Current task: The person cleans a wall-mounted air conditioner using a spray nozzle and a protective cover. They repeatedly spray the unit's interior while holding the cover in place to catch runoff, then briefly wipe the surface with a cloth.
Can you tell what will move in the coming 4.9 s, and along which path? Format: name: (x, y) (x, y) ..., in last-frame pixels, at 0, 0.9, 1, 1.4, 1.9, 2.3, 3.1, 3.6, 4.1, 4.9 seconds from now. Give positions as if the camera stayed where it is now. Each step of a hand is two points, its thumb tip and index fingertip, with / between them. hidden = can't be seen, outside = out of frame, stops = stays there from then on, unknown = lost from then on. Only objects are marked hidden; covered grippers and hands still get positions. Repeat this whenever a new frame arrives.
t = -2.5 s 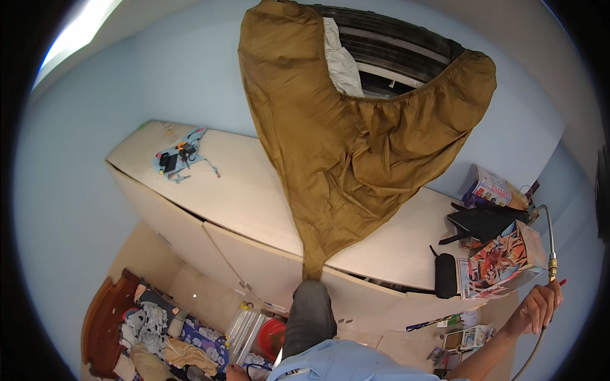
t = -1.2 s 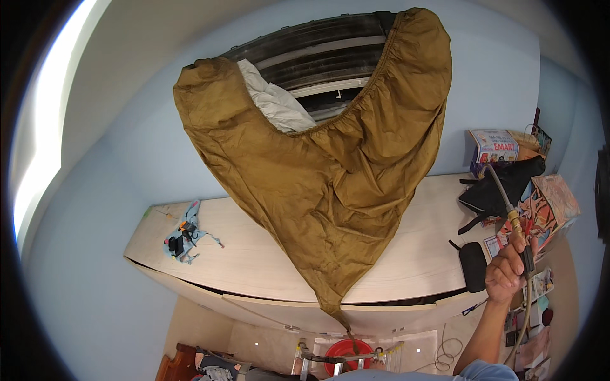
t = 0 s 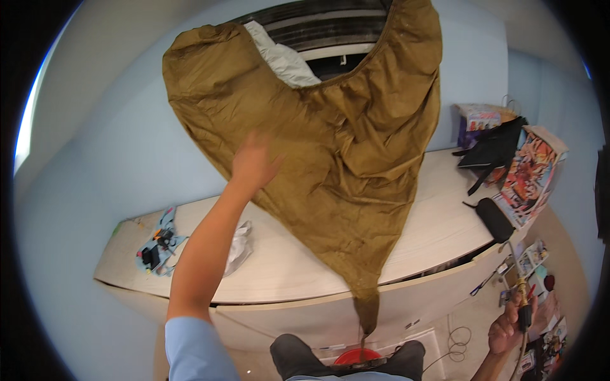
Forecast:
metal spray wand with brass valve and hose: (522, 289) (497, 281) (497, 287) (502, 313) (489, 302) (477, 301) (410, 314) (424, 280) (409, 325) (383, 376)
brown protective cover with grey lining: (319, 148) (308, 189) (313, 187) (330, 183) (326, 161) stops
left hand: (272, 158)/(261, 135) (179, 303)/(145, 271) (208, 299)/(178, 268) (309, 185)/(300, 162) (224, 190)/(221, 170) (111, 226)/(113, 192) outside unknown
right hand: (534, 299)/(520, 298) (512, 288)/(493, 295) (512, 294)/(492, 302) (510, 322)/(498, 328) (493, 312)/(470, 324) (487, 311)/(465, 325) (426, 318)/(402, 341) (447, 277)/(427, 308) (444, 323)/(417, 356) (415, 369)/(349, 373)

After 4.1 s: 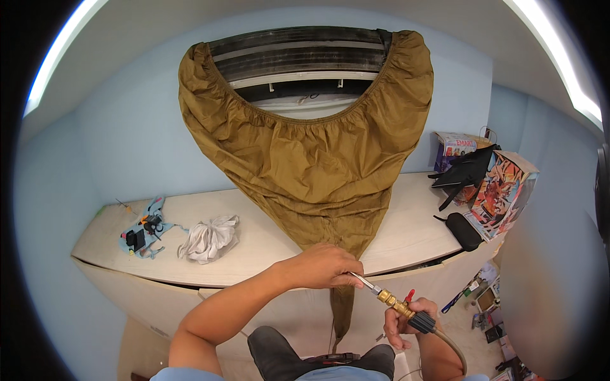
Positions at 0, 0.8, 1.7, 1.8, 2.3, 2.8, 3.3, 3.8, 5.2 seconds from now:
metal spray wand with brass valve and hose: (387, 298) (367, 338) (391, 318) (370, 306) (389, 320) (421, 302) (413, 134) (388, 40) (356, 19)
brown protective cover with grey lining: (315, 167) (315, 167) (315, 167) (315, 167) (315, 167) (323, 166) (321, 182) (308, 134) (300, 117)
left hand: (357, 291)/(356, 280) (330, 316)/(328, 287) (370, 244)/(365, 243) (342, 215)/(343, 217) (294, 159)/(289, 154) (310, 122)/(304, 105) (299, 234)/(314, 223) (201, 142)/(194, 130) (215, 195)/(196, 180)
right hand: (419, 298)/(395, 329) (395, 332)/(335, 338) (390, 342)/(392, 299) (373, 331)/(382, 290) (382, 336)/(389, 305) (431, 324)/(420, 291) (412, 161)/(405, 135) (385, 44)/(390, 47) (345, 14)/(357, 25)

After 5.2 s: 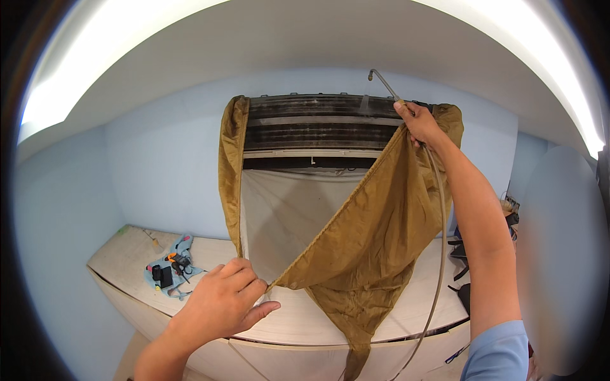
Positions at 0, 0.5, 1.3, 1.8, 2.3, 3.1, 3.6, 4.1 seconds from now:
metal spray wand with brass valve and hose: (402, 105) (406, 95) (380, 94) (399, 106) (426, 104) (384, 95) (388, 115) (438, 247)
brown protective cover with grey lining: (348, 233) (346, 228) (326, 232) (340, 236) (355, 240) (346, 230) (394, 244) (436, 267)
left hand: (275, 307)/(258, 294) (279, 294)/(261, 281) (278, 297)/(263, 279) (285, 298)/(270, 280) (298, 291)/(279, 275) (294, 289)/(274, 275) (271, 291)/(269, 262) (301, 274)/(298, 252)
right hand: (394, 103)/(401, 108) (400, 92)/(409, 104) (372, 93)/(384, 103) (394, 102)/(401, 113) (422, 101)/(425, 112) (378, 93)/(387, 104) (378, 124)/(383, 131) (430, 260)/(433, 251)

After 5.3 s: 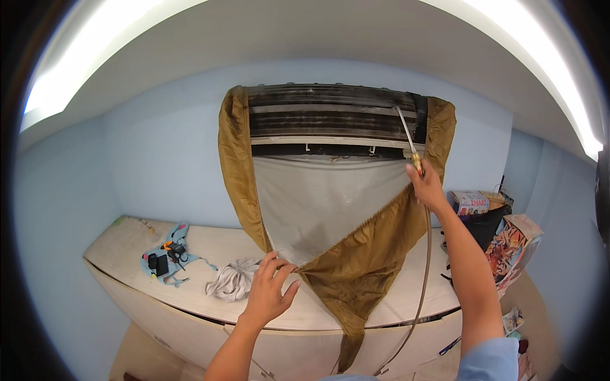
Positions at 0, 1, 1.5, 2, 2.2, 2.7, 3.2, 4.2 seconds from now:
metal spray wand with brass valve and hose: (417, 160) (392, 153) (408, 157) (406, 156) (391, 152) (396, 173) (418, 255) (372, 378)
brown protective cover with grey lining: (343, 233) (344, 227) (348, 226) (348, 225) (349, 227) (345, 232) (357, 229) (362, 231)
left hand: (297, 284)/(292, 271) (300, 278)/(295, 264) (304, 276)/(300, 262) (308, 275)/(304, 261) (304, 275)/(300, 261) (295, 279)/(291, 265) (340, 291)/(336, 271) (337, 309)/(332, 292)
right hand: (405, 170)/(410, 172) (384, 156)/(390, 161) (406, 156)/(401, 165) (405, 156)/(399, 167) (388, 153)/(387, 167) (391, 181)/(393, 190) (414, 264)/(413, 266) outside

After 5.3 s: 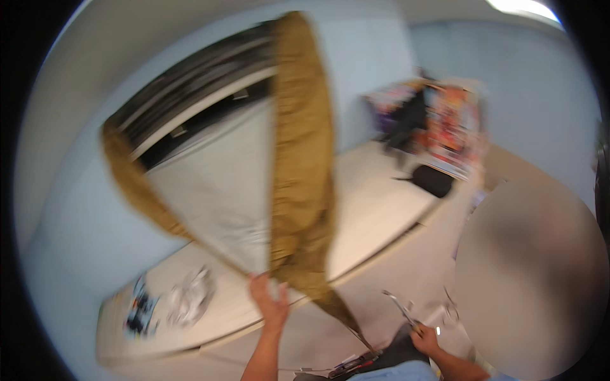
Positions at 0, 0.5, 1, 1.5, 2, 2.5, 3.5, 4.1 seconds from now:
metal spray wand with brass valve and hose: (417, 329) (401, 329) (390, 325) (381, 326) (332, 205) (389, 293) (390, 332) (391, 333)
brown protective cover with grey lining: (257, 205) (263, 200) (303, 115) (280, 158) (252, 210) (254, 204) (303, 128) (305, 138)
left hand: (280, 288)/(261, 277) (285, 281)/(267, 271) (274, 278)/(249, 268) (262, 286)/(240, 278) (279, 289)/(261, 277) (280, 287)/(262, 277) (276, 281)/(251, 270) (274, 282)/(250, 271)
right hand: (407, 334)/(410, 335) (396, 334)/(399, 332) (389, 332)/(392, 331) (382, 332)/(385, 330) (325, 221)/(339, 238) (388, 301)/(395, 304) (391, 339)/(394, 340) (392, 339)/(395, 340)

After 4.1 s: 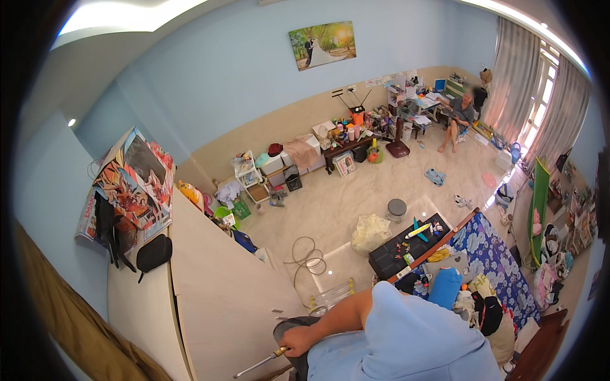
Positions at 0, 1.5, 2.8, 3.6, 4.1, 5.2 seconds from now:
metal spray wand with brass valve and hose: (280, 351) hidden (294, 278) (294, 341) (290, 345) (295, 331)
brown protective cover with grey lining: (71, 319) outside outside outside outside outside
right hand: (287, 353)/(290, 349) (341, 311)/(342, 305) (299, 285)/(306, 281) (299, 347)/(310, 339) (299, 348)/(308, 341) (302, 337)/(311, 328)

